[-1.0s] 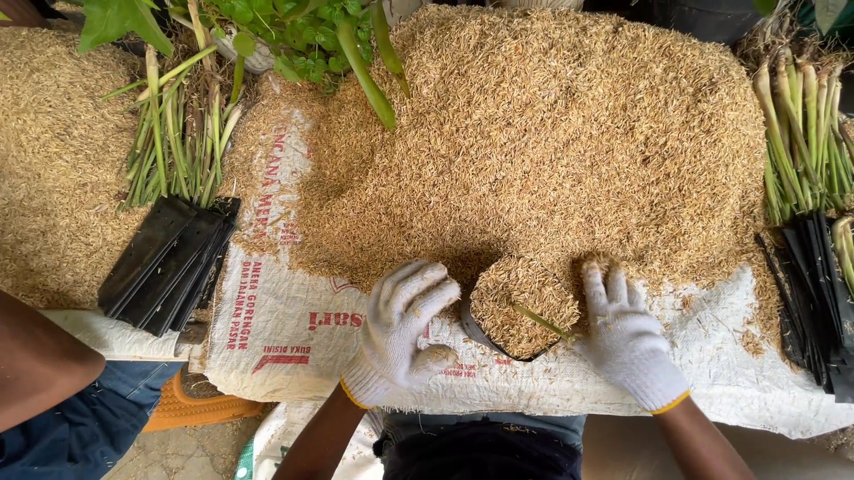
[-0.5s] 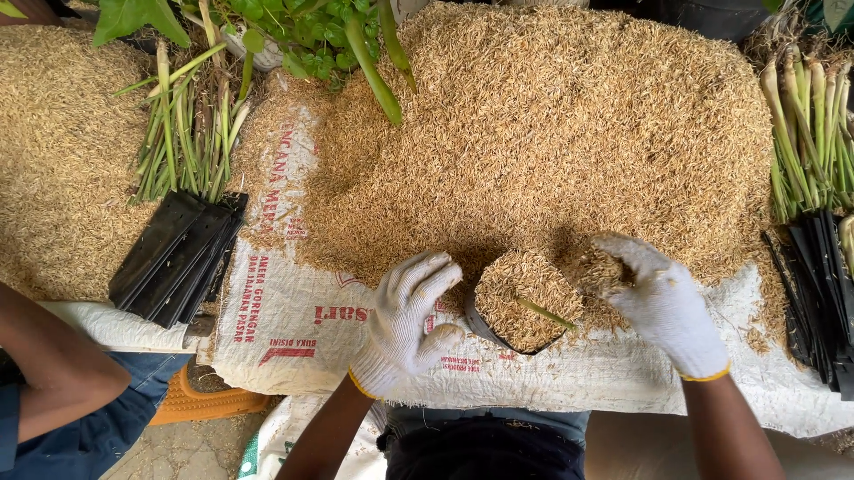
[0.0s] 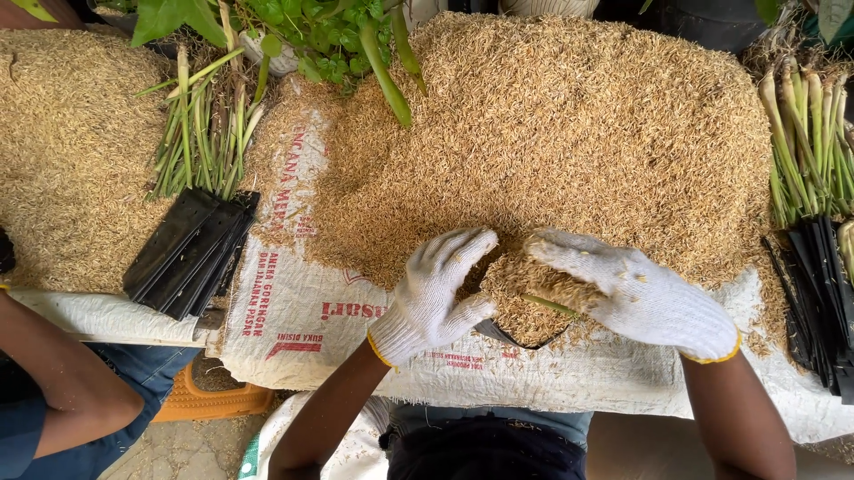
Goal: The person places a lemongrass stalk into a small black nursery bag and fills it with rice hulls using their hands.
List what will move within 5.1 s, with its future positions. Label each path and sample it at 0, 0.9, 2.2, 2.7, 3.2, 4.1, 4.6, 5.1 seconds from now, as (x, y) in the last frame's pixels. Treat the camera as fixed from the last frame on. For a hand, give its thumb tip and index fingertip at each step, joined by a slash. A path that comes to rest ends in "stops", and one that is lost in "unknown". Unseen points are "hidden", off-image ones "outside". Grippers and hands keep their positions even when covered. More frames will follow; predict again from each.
left hand: (493, 303)/(493, 235) (485, 356)/(502, 296) (505, 413)/(534, 323) (492, 366)/(496, 275) (510, 332)/(514, 257) (517, 352)/(509, 270) (523, 366)/(518, 278) (525, 352)/(513, 270)
right hand: (614, 302)/(528, 250) (616, 360)/(573, 293) (602, 374)/(562, 295) (580, 348)/(559, 268) (592, 349)/(558, 263) (572, 364)/(569, 276) (577, 380)/(552, 277) (573, 362)/(541, 271)

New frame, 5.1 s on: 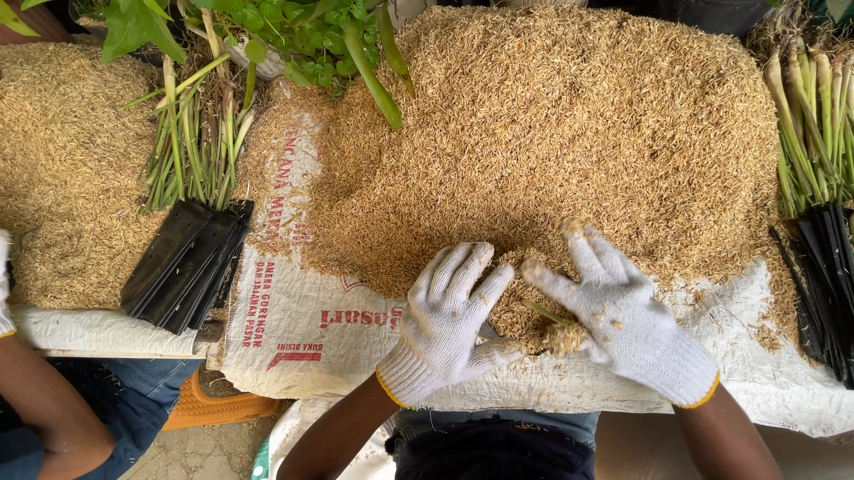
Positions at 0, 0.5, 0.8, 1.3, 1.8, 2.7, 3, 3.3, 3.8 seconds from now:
left hand: (523, 351)/(509, 268) (515, 342)/(505, 263) (510, 355)/(504, 275) (499, 391)/(499, 299) (516, 396)/(517, 324) (438, 298)/(435, 290) (450, 310)/(446, 281) (472, 342)/(457, 276) (501, 337)/(468, 257)
right hand: (571, 361)/(537, 269) (583, 338)/(554, 258) (599, 371)/(565, 276) (575, 381)/(570, 293) (560, 398)/(537, 329) (605, 305)/(589, 277) (583, 281)/(586, 263) (581, 303)/(583, 265) (558, 343)/(589, 325)

